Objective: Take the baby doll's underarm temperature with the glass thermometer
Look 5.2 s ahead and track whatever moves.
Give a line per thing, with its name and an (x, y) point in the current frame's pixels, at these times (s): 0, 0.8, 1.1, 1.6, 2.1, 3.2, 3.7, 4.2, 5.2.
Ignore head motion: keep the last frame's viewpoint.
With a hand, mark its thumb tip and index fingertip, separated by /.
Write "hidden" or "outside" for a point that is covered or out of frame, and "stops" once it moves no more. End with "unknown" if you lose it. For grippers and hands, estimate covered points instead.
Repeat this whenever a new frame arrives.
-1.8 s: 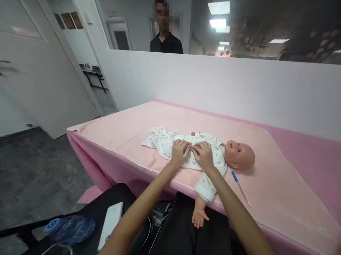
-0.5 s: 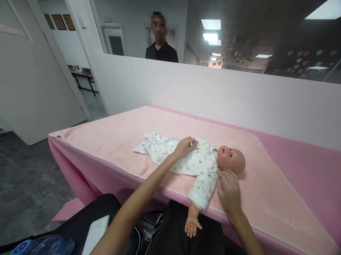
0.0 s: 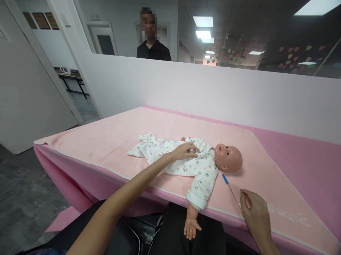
glass thermometer with blue tip: (232, 191) (231, 190) (231, 190) (235, 180) hidden (206, 138) hidden hidden hidden
left hand: (198, 156)/(199, 153) (198, 140)/(196, 142) (201, 132)/(197, 133) (204, 128)/(199, 130) (203, 128)/(199, 130) (191, 135)/(192, 134) (180, 152)/(181, 152) (198, 140)/(195, 141) (198, 140)/(193, 143)
right hand: (242, 195)/(240, 193) (237, 197)/(237, 196) (237, 197)/(236, 197) (248, 186)/(245, 184) unknown

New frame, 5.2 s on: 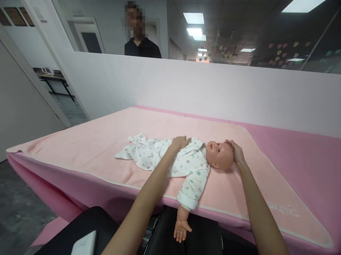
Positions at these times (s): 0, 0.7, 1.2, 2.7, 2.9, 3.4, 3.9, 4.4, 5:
left hand: (191, 139)/(186, 142) (191, 139)/(186, 142) (190, 138)/(186, 142) (189, 138)/(187, 139) (188, 135)/(187, 134) (195, 148)/(196, 148) (198, 133)/(194, 139) (194, 132)/(190, 140) (202, 152)/(199, 153)
right hand: (230, 140)/(225, 141) (235, 139)/(229, 140) (228, 141)/(221, 144) (228, 141)/(221, 144) (227, 141)/(218, 146) (227, 142)/(220, 145) (209, 141)/(206, 143) (201, 142)/(201, 144) (232, 133)/(227, 138)

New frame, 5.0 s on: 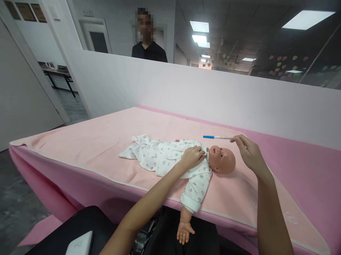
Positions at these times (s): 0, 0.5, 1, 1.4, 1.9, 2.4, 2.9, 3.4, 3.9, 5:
glass thermometer with blue tip: (218, 137) (207, 141) (227, 176) (233, 190) stops
left hand: (205, 155)/(202, 157) (202, 160)/(203, 159) (202, 159)/(203, 159) (203, 155)/(204, 154) (203, 151)/(204, 153) (198, 147)/(201, 147) (200, 151)/(202, 150) (202, 155)/(204, 152) (199, 151)/(201, 152) (199, 154)/(202, 150)
right hand: (237, 139)/(231, 144) (225, 145)/(218, 144) (242, 183)/(239, 179) (246, 197)/(243, 194) (207, 164)/(203, 159) (202, 156)/(201, 150) (203, 154)/(201, 150) (203, 155)/(200, 149) (201, 155)/(200, 150) (204, 154)/(200, 153)

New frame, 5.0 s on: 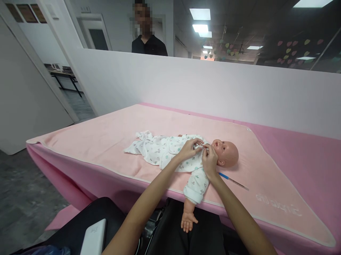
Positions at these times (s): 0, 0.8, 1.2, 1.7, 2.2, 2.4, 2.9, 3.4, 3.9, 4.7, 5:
left hand: (201, 148)/(204, 144) (202, 145)/(203, 148) (201, 144)/(201, 150) (201, 143)/(202, 145) (187, 148)/(191, 145) (185, 148)/(190, 146) (189, 150)/(190, 150) stops
right hand: (206, 148)/(202, 147) (205, 148)/(201, 148) (204, 148)/(201, 148) (202, 148)/(200, 145) (193, 150)/(190, 149) (191, 150)/(190, 149) (193, 149)/(191, 149) stops

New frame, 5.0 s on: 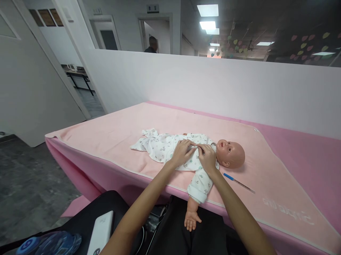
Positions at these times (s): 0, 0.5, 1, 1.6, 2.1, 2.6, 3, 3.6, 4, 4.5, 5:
left hand: (195, 147)/(195, 147) (195, 148)/(196, 148) (195, 150)/(196, 149) (194, 151)/(195, 149) (194, 149)/(194, 149) (195, 148)/(194, 150) (193, 145)/(193, 149) (188, 150)/(190, 145) (179, 148)/(184, 146) (181, 149)/(185, 149) (181, 151)/(185, 147)
right hand: (200, 147)/(195, 147) (200, 147)/(195, 146) (200, 149)/(196, 148) (200, 149)/(195, 148) (199, 149)/(195, 148) (200, 148)/(195, 147) (197, 149)/(194, 148) (197, 149)/(195, 148) (187, 151)/(186, 149) stops

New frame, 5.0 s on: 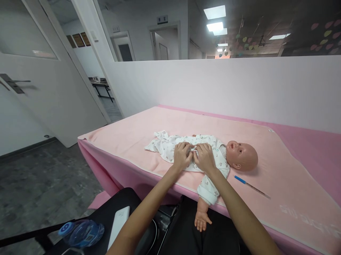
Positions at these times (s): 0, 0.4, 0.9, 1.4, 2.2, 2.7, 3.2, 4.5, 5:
left hand: (191, 152)/(194, 148) (191, 151)/(194, 149) (192, 151)/(194, 149) (192, 151)/(194, 150) (192, 151)/(193, 152) (186, 145)/(183, 152) (194, 149)/(194, 150) (182, 146)/(183, 145) (189, 153)/(193, 154)
right hand: (195, 151)/(194, 151) (196, 151)/(194, 151) (197, 149)/(195, 149) (197, 148)/(195, 150) (198, 148)/(196, 149) (198, 148)/(197, 149) (198, 148)/(196, 149) (205, 148)/(201, 147) (249, 185)/(246, 182)

